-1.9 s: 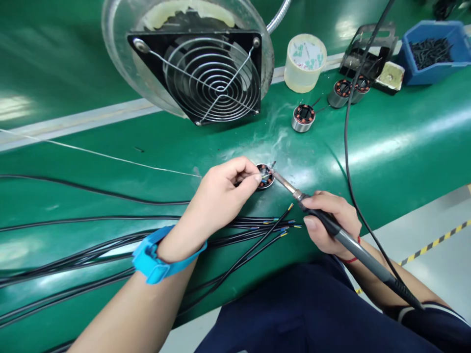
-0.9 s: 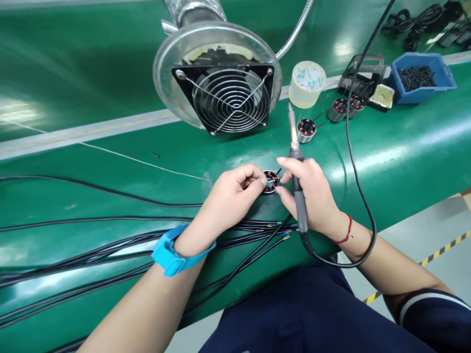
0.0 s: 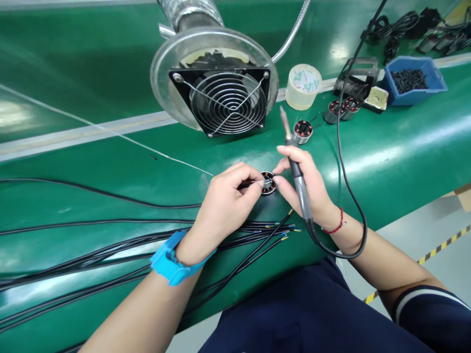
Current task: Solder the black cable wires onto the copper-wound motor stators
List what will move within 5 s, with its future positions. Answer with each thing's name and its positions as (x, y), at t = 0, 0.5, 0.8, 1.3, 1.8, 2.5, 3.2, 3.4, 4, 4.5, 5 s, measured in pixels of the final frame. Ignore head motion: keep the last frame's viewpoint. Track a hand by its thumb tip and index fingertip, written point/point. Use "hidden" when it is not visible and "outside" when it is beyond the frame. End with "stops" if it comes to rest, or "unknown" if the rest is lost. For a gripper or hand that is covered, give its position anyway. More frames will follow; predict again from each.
soldering iron: (299, 181) (294, 180) (307, 189) (335, 229) (330, 230) (330, 230) (330, 200) (340, 218) (337, 222) (339, 222) (300, 182)
black cable: (99, 192) (103, 193) (105, 192) (114, 195) (117, 197) (118, 197) (113, 198) (113, 200) (115, 202) (118, 201) (111, 198)
right hand: (279, 177)/(275, 152) (274, 175)/(268, 150) (286, 178)/(280, 155) (301, 215)/(295, 207) (296, 214)/(288, 210) (294, 213)/(287, 210) (291, 188)/(283, 171) (298, 202)/(291, 193) (296, 208)/(290, 201) (299, 208)/(292, 199) (279, 183)/(268, 160)

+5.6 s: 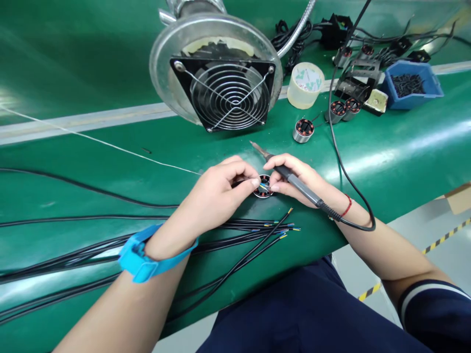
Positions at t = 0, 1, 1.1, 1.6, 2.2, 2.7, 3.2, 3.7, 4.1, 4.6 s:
soldering iron: (296, 182) (292, 185) (293, 184) (292, 200) (294, 188) (286, 190) (286, 188) (287, 199) (289, 183) (286, 190)
copper-wound motor stator: (263, 186) (266, 191) (266, 190) (267, 191) (265, 193) (258, 190) (261, 188) (263, 216) (269, 189) (268, 198)
black cable: (99, 191) (98, 191) (92, 191) (67, 199) (5, 219) (39, 195) (62, 189) (72, 185) (69, 182) (56, 194)
left hand: (260, 179)/(258, 188) (262, 182)/(258, 188) (262, 182)/(258, 188) (265, 187)/(260, 185) (264, 182)/(257, 185) (259, 179)/(253, 184) (257, 180)/(250, 184) (260, 197)/(265, 203) (251, 183)/(251, 188) (258, 186)/(254, 190)
right hand: (271, 187)/(267, 169) (269, 186)/(266, 157) (270, 185)/(267, 156) (278, 197)/(271, 178) (274, 184)/(277, 161) (264, 184)/(254, 164) (265, 184)/(262, 159) (255, 202)/(246, 186) (270, 177)/(263, 157) (265, 185)/(260, 162)

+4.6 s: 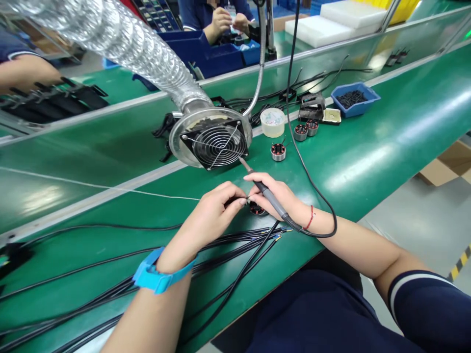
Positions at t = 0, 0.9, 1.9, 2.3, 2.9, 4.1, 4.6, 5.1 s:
soldering iron: (269, 196) (283, 201) (273, 199) (285, 186) (276, 196) (283, 180) (273, 183) (272, 194)
copper-wound motor stator: (257, 206) (192, 185) (183, 173) stops
copper-wound motor stator: (278, 152) (278, 152) (278, 152) (278, 152) (263, 184) (249, 198) (252, 197) (254, 196)
black cable: (118, 227) (84, 216) (116, 250) stops
left hand: (245, 197)/(245, 203) (183, 178)/(184, 184) (250, 206)/(251, 205) (244, 207)/(251, 209) (245, 205)/(247, 203) (242, 194)/(243, 206) (238, 207)/(243, 215) (247, 196)/(251, 204)
right hand: (252, 196)/(244, 180) (262, 195)/(254, 185) (258, 200)/(251, 185) (276, 179)/(266, 170) (268, 189)/(259, 186) (264, 180)/(262, 166) (255, 187)/(254, 170) (258, 204)/(252, 180)

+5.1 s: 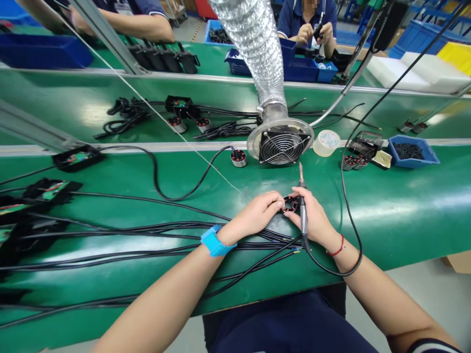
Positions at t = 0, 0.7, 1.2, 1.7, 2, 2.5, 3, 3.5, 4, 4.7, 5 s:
soldering iron: (302, 209) (327, 205) (315, 212) (316, 217) (310, 217) (305, 224) (311, 209) (337, 236) (340, 240) stops
black cable: (173, 205) (176, 207) (175, 207) (173, 207) (174, 207) (172, 204) (174, 202) (180, 203) (185, 204) stops
left hand: (283, 203)/(282, 210) (274, 217)/(275, 219) (273, 210)/(273, 213) (278, 208)/(275, 210) (284, 209)/(276, 214) (286, 221)/(277, 225) (281, 209)/(276, 212) (283, 207)/(279, 210) stops
right hand: (286, 212)/(291, 189) (311, 198)/(318, 182) (291, 209)/(302, 188) (288, 213)/(295, 192) (284, 214)/(296, 192) (285, 221)/(291, 204) (298, 205)/(301, 185) (312, 221)/(312, 211) (311, 226)/(309, 223) stops

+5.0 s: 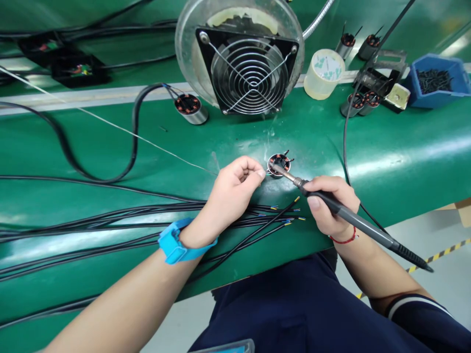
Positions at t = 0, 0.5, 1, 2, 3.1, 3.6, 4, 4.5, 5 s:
soldering iron: (347, 215) (321, 192) (297, 184) (297, 179) (297, 177) (331, 193) (357, 223) (357, 223) (355, 219)
black cable: (110, 186) (103, 190) (93, 190) (79, 194) (107, 198) (116, 192) (137, 190) (149, 190) (154, 190)
left hand: (265, 172)/(261, 178) (265, 170)/(261, 177) (265, 171)/(261, 176) (262, 174)/(268, 182) (278, 171)/(275, 175) (278, 171)/(278, 176) (276, 171)/(278, 175) stops
right hand: (307, 199)/(304, 191) (287, 175)/(276, 150) (280, 175)/(273, 152) (276, 174)/(277, 148) (286, 175)/(280, 146) (306, 177)/(306, 153) (320, 206)/(318, 200) (321, 204)/(319, 200) (321, 202)/(319, 195)

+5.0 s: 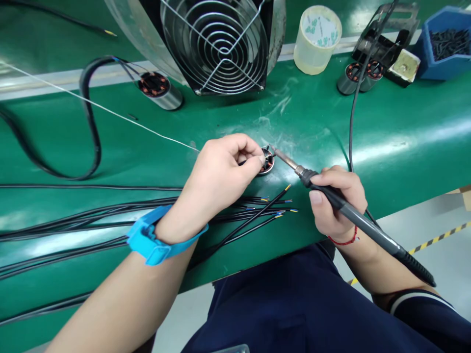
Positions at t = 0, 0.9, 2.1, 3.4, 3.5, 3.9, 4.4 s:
soldering iron: (350, 212) (302, 162) (320, 158) (312, 156) (309, 157) (309, 155) (361, 155)
black cable: (85, 186) (68, 187) (133, 186) stops
left hand: (260, 159)/(263, 164) (260, 156)/(259, 159) outside (114, 45)/(97, 34) (109, 44)/(99, 40) (84, 34)/(79, 37) unknown
right hand: (310, 193)/(308, 185) (281, 158)/(276, 128) (298, 148)/(302, 120) (299, 144)/(294, 122) (298, 145)/(290, 125) (299, 141)/(292, 120) (342, 132)/(358, 98)

